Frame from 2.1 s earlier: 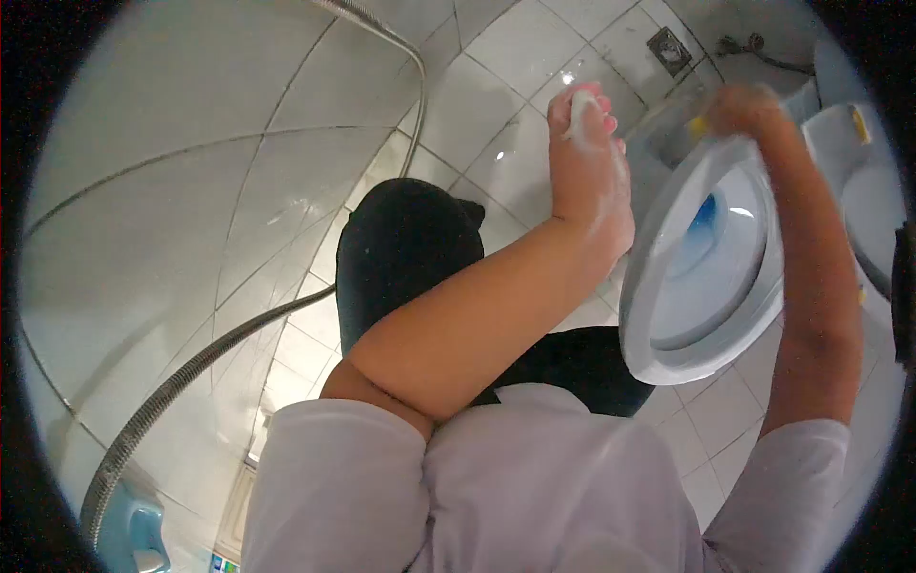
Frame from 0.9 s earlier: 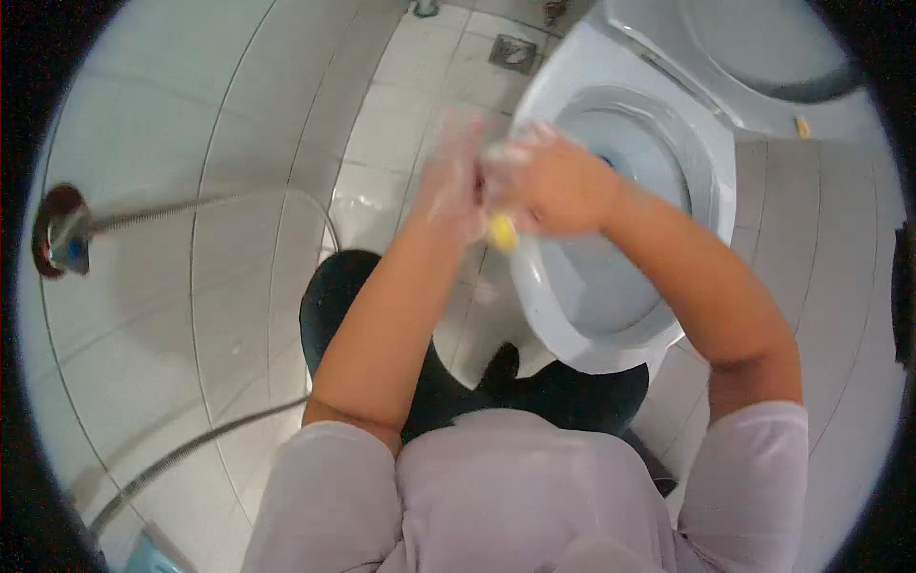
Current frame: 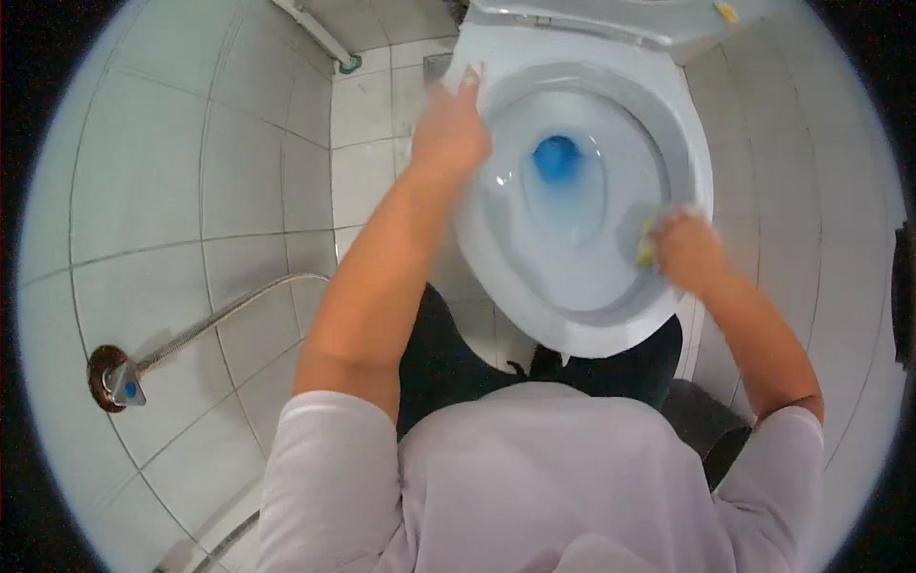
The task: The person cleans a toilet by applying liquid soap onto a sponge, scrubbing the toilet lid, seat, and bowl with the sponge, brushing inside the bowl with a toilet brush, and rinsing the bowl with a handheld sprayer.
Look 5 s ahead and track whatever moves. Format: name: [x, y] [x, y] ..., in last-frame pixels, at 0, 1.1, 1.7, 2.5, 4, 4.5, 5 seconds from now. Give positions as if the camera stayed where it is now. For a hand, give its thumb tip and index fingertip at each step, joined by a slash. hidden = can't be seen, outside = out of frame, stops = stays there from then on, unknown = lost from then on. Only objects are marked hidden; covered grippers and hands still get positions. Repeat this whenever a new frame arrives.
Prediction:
yellow and green sponge: [648, 244] [608, 284] [592, 297] hidden [606, 118] [609, 248] [481, 213]
left hand: [484, 125]/[468, 66] [485, 105]/[472, 55] [480, 110]/[468, 63] [479, 117]/[474, 69] [490, 97]/[536, 74] [492, 95]/[537, 75] [485, 104]/[512, 67]
right hand: [663, 250]/[651, 235] [600, 273]/[588, 271] [619, 288]/[594, 277] [612, 194]/[608, 185] [607, 149]/[603, 134] [612, 252]/[610, 241] [482, 222]/[486, 187]

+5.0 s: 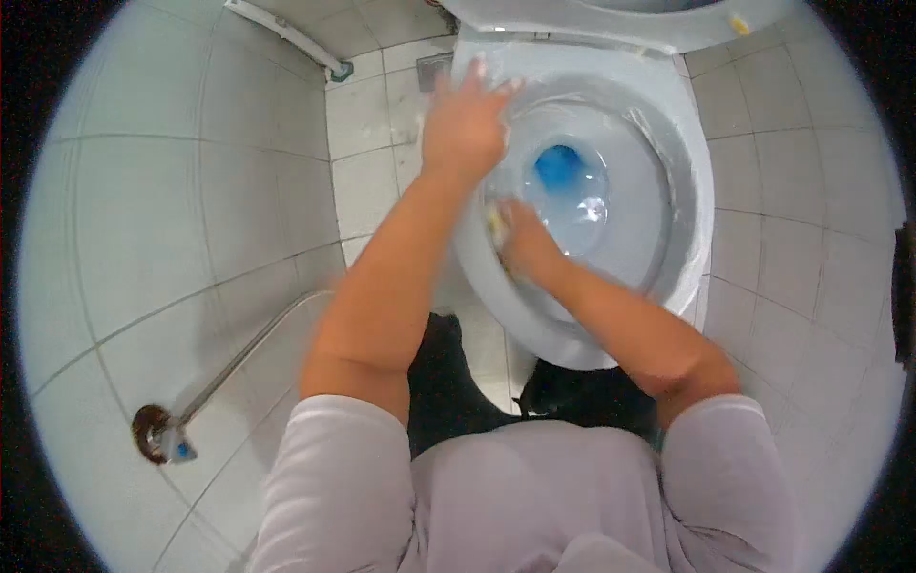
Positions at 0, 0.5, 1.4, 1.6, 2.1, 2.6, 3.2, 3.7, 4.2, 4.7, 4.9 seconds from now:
yellow and green sponge: [497, 226] [553, 300] [517, 299] [515, 305] [496, 311] [423, 179] [443, 225] [400, 231] [469, 406] [421, 409] [391, 404]
white toilet brush with green head: [289, 32] [289, 32] [289, 32] [289, 32] [289, 32] [289, 32] [291, 59] [351, 182] [375, 232] [430, 243] [433, 255]
left hand: [495, 118]/[522, 78] [511, 293]/[463, 256] [471, 179]/[458, 177] [484, 188]/[464, 184] [487, 245]/[471, 243] [282, 24]/[281, 20] [260, 61]/[258, 63] [363, 219]/[380, 226] [440, 358]/[433, 343] [414, 402]/[399, 396] [385, 398]/[366, 390]
right hand: [498, 235]/[500, 199] [563, 299]/[560, 268] [515, 276]/[510, 265] [516, 257]/[519, 244] [494, 267]/[510, 229] [429, 152]/[450, 130] [440, 201]/[451, 163] [403, 211]/[393, 178] [386, 326]/[398, 326] [423, 287]/[431, 285] [426, 281]/[430, 287]

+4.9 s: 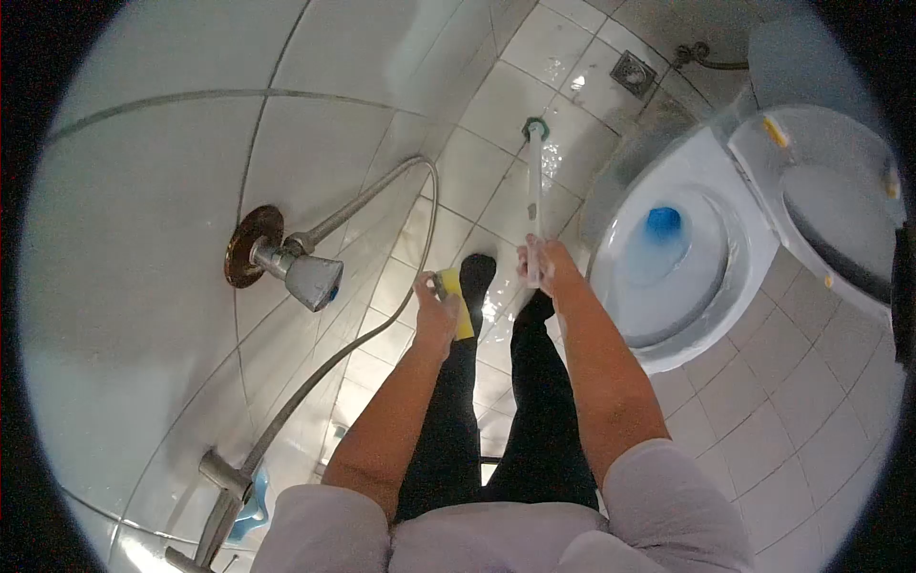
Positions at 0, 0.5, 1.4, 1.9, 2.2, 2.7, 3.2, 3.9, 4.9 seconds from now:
yellow and green sponge: [454, 301] [458, 303] [629, 244] [602, 257] [637, 231] [640, 205] stops
white toilet brush with green head: [535, 201] [567, 163] [669, 330] [656, 334] [667, 303] [671, 290] [687, 275] [688, 265] [670, 320]
left hand: [455, 294]/[434, 275] [455, 292]/[445, 264] [626, 261]/[636, 223] [599, 254]/[607, 212] [635, 237]/[644, 198] [639, 230]/[665, 200] [635, 222]/[657, 197] stops
right hand: [533, 225]/[528, 229] [563, 261]/[554, 241] [686, 399]/[694, 378] [681, 395]/[682, 377] [679, 363]/[680, 347] [678, 325]/[679, 312] [704, 315]/[698, 303] [704, 309]/[701, 290] [685, 370]/[688, 357]

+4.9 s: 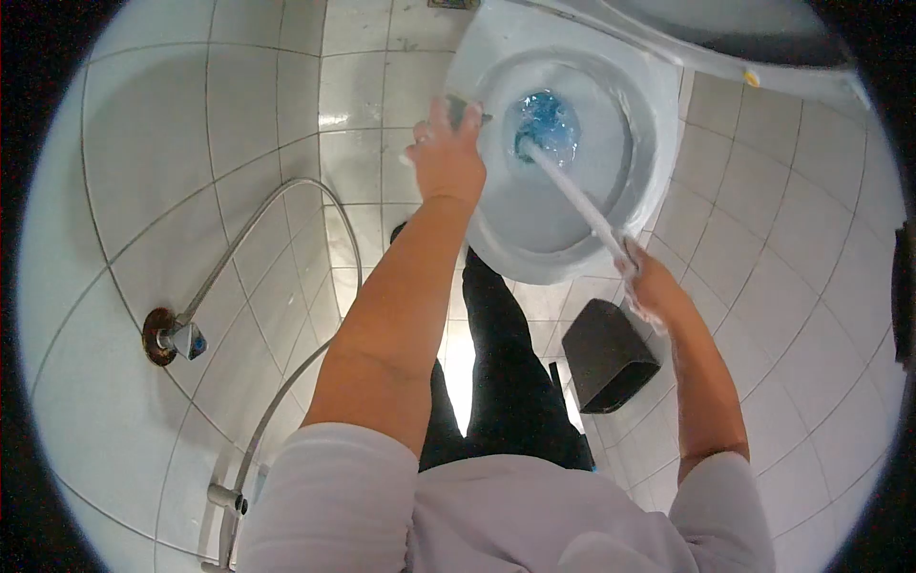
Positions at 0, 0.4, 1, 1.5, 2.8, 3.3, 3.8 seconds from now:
white toilet brush with green head: [585, 208] [572, 210] [594, 222] [602, 146] [571, 141] [582, 202] [563, 200]
right hand: [617, 256]/[622, 239] [618, 270]/[623, 250] [652, 279]/[648, 250] [660, 187]/[648, 164] [597, 174]/[593, 166] [607, 255]/[613, 228] [596, 254]/[590, 246]

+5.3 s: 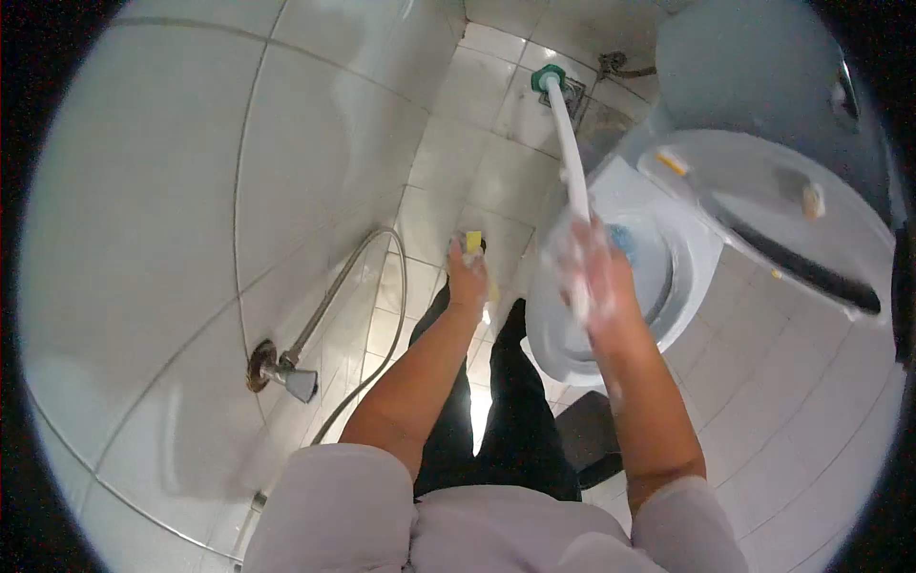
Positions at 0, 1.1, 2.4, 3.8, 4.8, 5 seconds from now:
yellow and green sponge: [475, 258] [486, 234] [575, 223] [593, 345] [589, 324] [612, 317]
white toilet brush with green head: [574, 175] [463, 9] outside stops
left hand: [479, 252]/[457, 231] [486, 224]/[476, 211] [575, 245]/[554, 205] stops
right hand: [589, 215]/[577, 215] outside [549, 235]/[564, 223] [600, 338]/[592, 319] [605, 323]/[595, 310] [646, 291]/[642, 286]

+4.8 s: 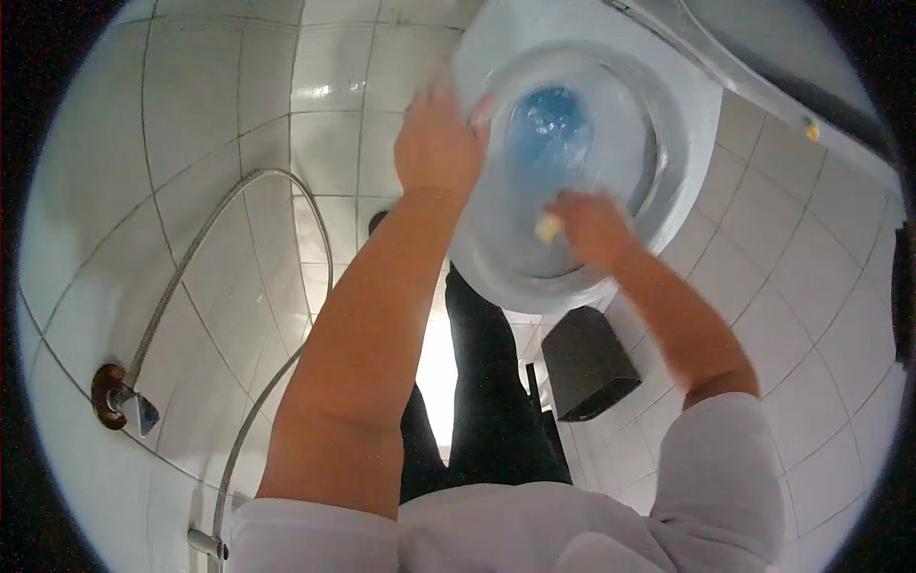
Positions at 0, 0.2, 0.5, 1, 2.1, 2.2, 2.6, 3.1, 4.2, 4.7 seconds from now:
yellow and green sponge: [550, 226] [583, 213] [628, 196] [615, 225] hidden hidden hidden [356, 435] [411, 367] [427, 303]
metal handheld sprayer: hidden hidden hidden hidden [212, 568] [213, 571] outside [621, 392] [600, 256] [533, 334]
left hand: [489, 101]/[437, 57] [488, 101]/[439, 58] [493, 104]/[443, 58] [487, 112]/[439, 72] [244, 455]/[252, 407] [240, 452]/[251, 406] [264, 454]/[281, 415] [349, 431]/[342, 387] [412, 348]/[401, 311] [414, 279]/[393, 254]
right hand: [574, 222]/[556, 205] [626, 170]/[619, 165] [619, 193]/[623, 185] [626, 224]/[620, 213] [215, 569]/[196, 560] [216, 571]/[200, 565] outside [594, 393]/[614, 363] [585, 232]/[594, 225] [519, 329]/[524, 321]

